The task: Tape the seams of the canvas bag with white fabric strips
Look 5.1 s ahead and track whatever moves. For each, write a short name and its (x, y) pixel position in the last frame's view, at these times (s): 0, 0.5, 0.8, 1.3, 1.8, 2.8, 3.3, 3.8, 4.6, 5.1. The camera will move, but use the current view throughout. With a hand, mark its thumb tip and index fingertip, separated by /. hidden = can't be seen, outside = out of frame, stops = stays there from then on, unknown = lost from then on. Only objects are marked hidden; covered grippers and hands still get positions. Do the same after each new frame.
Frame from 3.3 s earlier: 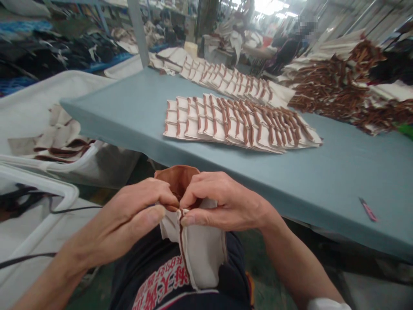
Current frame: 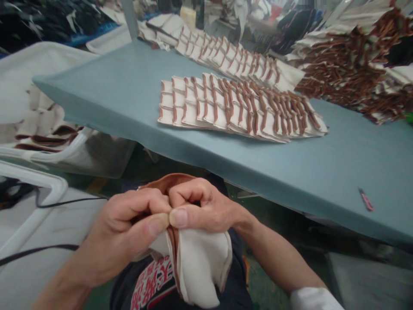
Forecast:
white canvas bag with brown lining: (190, 243) (196, 238) (166, 230) (206, 228) (187, 226) (170, 233) (168, 239) (170, 238) (164, 244) (172, 260)
left hand: (171, 212)/(161, 239) (159, 199)/(153, 223) unknown
right hand: (149, 247)/(194, 218) (171, 194)/(198, 196) (196, 195)/(202, 191) (167, 204)/(196, 192) (161, 199)/(186, 190) (167, 203)/(183, 200) (158, 212)/(176, 203) (162, 211)/(172, 206) (154, 219)/(164, 215) (163, 229)/(168, 219)

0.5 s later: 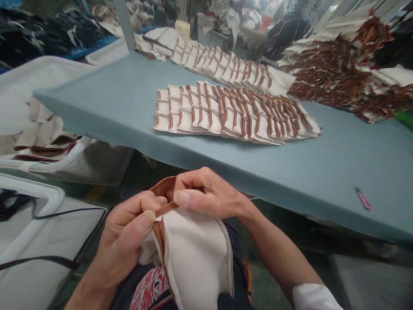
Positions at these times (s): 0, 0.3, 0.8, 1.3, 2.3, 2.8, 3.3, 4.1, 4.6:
white canvas bag with brown lining: (190, 245) (161, 238) (198, 235) (181, 234) (165, 241) (163, 247) (165, 246) (158, 252) (166, 268)
right hand: (165, 203)/(192, 203) (190, 202)/(197, 198) (158, 213)/(188, 200) (154, 207)/(180, 198) (162, 211)/(177, 208) (153, 220)/(171, 211) (157, 219)/(167, 214) (148, 227)/(159, 223) (157, 237)/(163, 227)

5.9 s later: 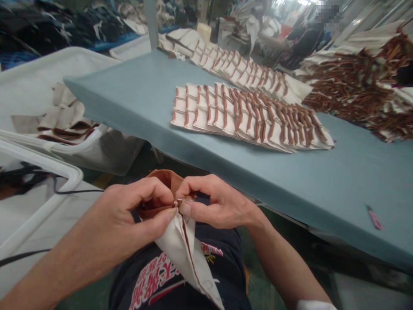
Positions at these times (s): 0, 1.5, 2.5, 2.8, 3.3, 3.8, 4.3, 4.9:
white canvas bag with brown lining: (181, 234) (175, 241) (181, 236) (179, 234) (178, 233) (177, 232) (179, 231) (176, 228)
left hand: (170, 207)/(168, 221) (163, 212)/(162, 225) (167, 215)/(174, 222) (168, 209)/(170, 221) (162, 215)/(172, 215) (162, 213)/(166, 226) (169, 211)/(170, 226) (167, 209)/(170, 221)
right hand: (176, 215)/(185, 213) (176, 211)/(185, 215) (184, 213)/(185, 220) (180, 211)/(181, 216) (178, 208)/(181, 216) (175, 213)/(179, 220) (170, 216)/(180, 218) (177, 213)/(176, 217)

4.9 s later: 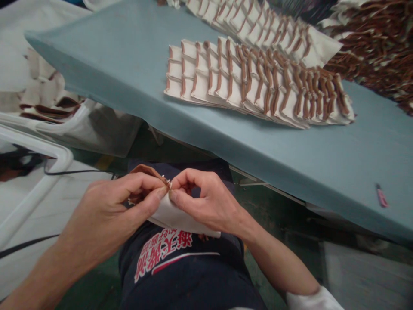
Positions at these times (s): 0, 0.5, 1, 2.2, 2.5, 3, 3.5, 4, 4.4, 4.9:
white canvas bag with brown lining: (171, 209) (167, 207) (164, 203) (164, 202) (167, 202) (177, 210) (170, 198) (170, 192) (170, 193) (179, 193)
left hand: (159, 191)/(164, 203) (154, 200)/(171, 203) (157, 197)/(168, 209) (151, 194)/(154, 207) (160, 192)/(162, 200) (172, 190)/(167, 195) (164, 187)/(168, 193) (161, 180)/(164, 190) (165, 184)/(171, 190) (179, 185)/(181, 197)
right hand: (172, 194)/(171, 198) (171, 192)/(171, 201) (174, 197)/(171, 208) (160, 198)/(162, 195) (164, 199)/(168, 198) (167, 195)/(177, 197) (166, 193)/(171, 194) (166, 191)/(170, 190) (173, 199)/(178, 191) (180, 187)/(186, 183)

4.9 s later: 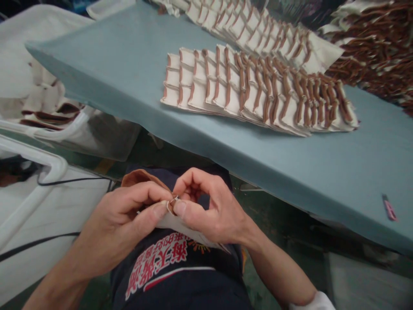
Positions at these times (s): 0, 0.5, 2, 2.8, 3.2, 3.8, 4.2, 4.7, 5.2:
white canvas bag with brown lining: (169, 214) (167, 211) (165, 220) (161, 212) (159, 207) (159, 210) (157, 206) (157, 209) (161, 210)
left hand: (170, 204)/(172, 218) (172, 195)/(172, 215) (167, 209)/(167, 215) (150, 203)/(155, 212) (160, 203)/(164, 215) (155, 202)/(163, 209) (152, 204)/(161, 212) (153, 201)/(159, 212) (163, 195)/(162, 207)
right hand: (169, 209)/(177, 203) (181, 203)/(179, 201) (165, 213)/(171, 206) (171, 210)/(171, 217) (168, 210)/(171, 216) (168, 207)/(173, 214) (166, 204)/(170, 214) (164, 205)/(169, 221) (173, 210)/(169, 218)

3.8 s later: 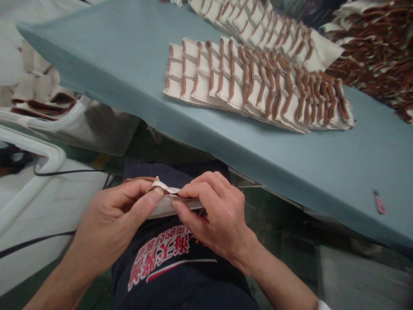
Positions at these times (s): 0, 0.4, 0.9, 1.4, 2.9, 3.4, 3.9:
white canvas bag with brown lining: (165, 198) (162, 194) (162, 198) (166, 198) (176, 186) (179, 187) (183, 190)
left hand: (161, 191)/(167, 198) (158, 193)/(165, 201) (159, 189)/(164, 202) (168, 184)/(166, 197) unknown
right hand: (175, 195)/(180, 202) (172, 192)/(176, 202) (170, 193)/(175, 210) (179, 198)/(175, 206) (177, 201)/(189, 201) unknown

